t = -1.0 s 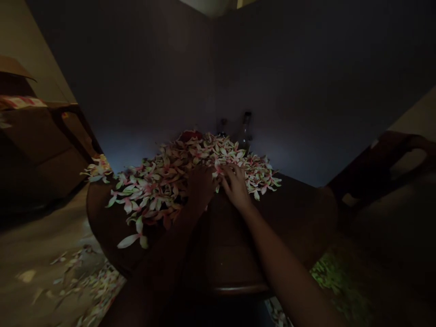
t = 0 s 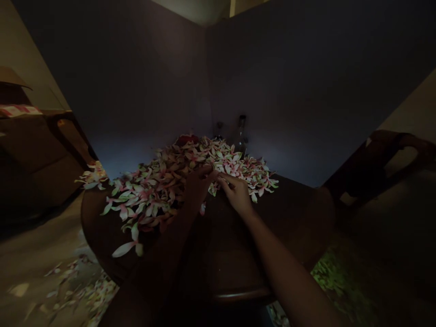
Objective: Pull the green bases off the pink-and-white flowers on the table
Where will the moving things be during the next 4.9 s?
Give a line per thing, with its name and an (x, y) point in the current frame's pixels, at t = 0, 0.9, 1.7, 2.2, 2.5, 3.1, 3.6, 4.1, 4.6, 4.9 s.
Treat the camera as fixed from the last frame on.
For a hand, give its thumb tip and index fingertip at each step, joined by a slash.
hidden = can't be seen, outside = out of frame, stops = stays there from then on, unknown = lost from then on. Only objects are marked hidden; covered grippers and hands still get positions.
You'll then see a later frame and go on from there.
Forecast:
pink-and-white flower: (215, 183) (217, 183) (222, 184) stops
left hand: (215, 171)/(214, 172) (221, 179)/(221, 171) (221, 178)/(223, 172) (224, 179)/(225, 172) (224, 179)/(226, 172) (223, 178)/(224, 172) (223, 178)/(225, 172) (223, 178)/(225, 173) stops
right hand: (218, 180)/(214, 174) (222, 175)/(219, 170) (224, 174)/(223, 170) (226, 174)/(225, 170) (226, 174)/(225, 170) (226, 173)/(225, 169) (227, 173)/(225, 169) (227, 173)/(225, 169) (226, 174)/(224, 174) (227, 177)/(226, 179)

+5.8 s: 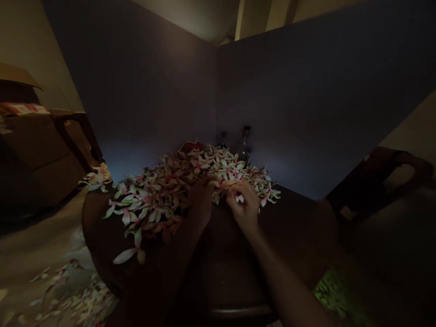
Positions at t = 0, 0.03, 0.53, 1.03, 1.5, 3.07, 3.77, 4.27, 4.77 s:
pink-and-white flower: (223, 186) (224, 186) (223, 187) (238, 183) (236, 186) hidden hidden hidden hidden
left hand: (215, 180)/(218, 180) (215, 180)/(218, 180) (221, 180)/(223, 178) (211, 175)/(212, 180) (205, 174)/(208, 183) (218, 174)/(217, 178) (221, 177)/(219, 180) (219, 177)/(218, 177) (226, 189)/(229, 184)
right hand: (229, 192)/(226, 192) (230, 191)/(227, 192) (223, 187)/(222, 188) (236, 182)/(234, 189) (236, 185)/(232, 190) unknown

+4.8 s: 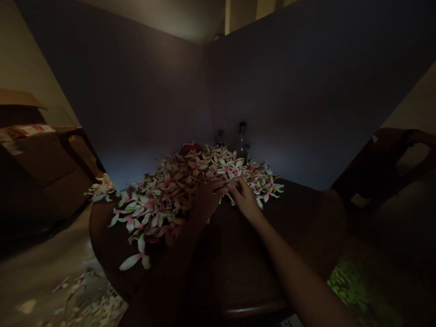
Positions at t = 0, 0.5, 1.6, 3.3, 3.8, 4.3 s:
left hand: (225, 187)/(228, 182) (227, 186)/(229, 185) (221, 182)/(222, 180) (206, 174)/(207, 179) (207, 175)/(208, 179) (213, 178)/(212, 176)
right hand: (229, 185)/(231, 187) (232, 185)/(232, 188) (226, 188)/(225, 195) unknown

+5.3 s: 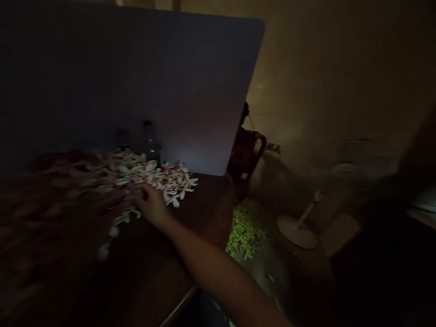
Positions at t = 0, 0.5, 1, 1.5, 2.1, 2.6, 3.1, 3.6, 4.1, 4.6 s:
pink-and-white flower: hidden hidden (130, 202) (125, 203) (126, 202) (124, 207) (119, 210) (117, 209) (106, 210) (99, 208)
right hand: (129, 196)/(130, 192) (129, 196)/(129, 192) (126, 195)/(133, 194) (125, 194)/(128, 195) (133, 199)/(129, 199) (130, 203)/(125, 203) (119, 203)/(122, 207) (120, 205)/(121, 209) (112, 209)/(115, 214) (109, 213)/(114, 218)

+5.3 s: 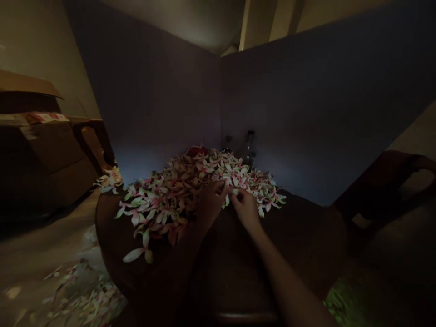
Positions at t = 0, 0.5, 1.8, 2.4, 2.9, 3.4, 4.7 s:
left hand: (227, 191)/(227, 188) (224, 192)/(225, 197) (226, 190)/(223, 189) (227, 194)/(229, 195) (228, 191)/(228, 197) (225, 188)/(224, 197) (212, 183)/(209, 195)
right hand: (230, 194)/(228, 195) (232, 195)/(228, 199) (234, 193)/(228, 196) (237, 191)/(232, 198) (240, 190)/(237, 200) (239, 192)/(234, 202) unknown

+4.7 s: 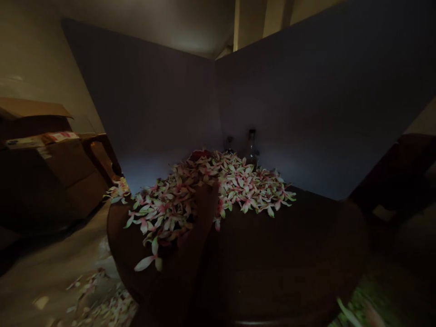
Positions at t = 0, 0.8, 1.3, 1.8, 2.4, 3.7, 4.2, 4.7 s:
pink-and-white flower: hidden hidden (230, 200) (239, 203) (242, 204) (242, 202) (239, 203) (238, 199)
left hand: (216, 182)/(214, 194) (225, 188)/(219, 199) (231, 194)/(230, 196) (237, 199)/(238, 205) (240, 200)/(239, 206) (240, 202)/(243, 203) (234, 196)/(234, 205) (236, 193)/(234, 202)

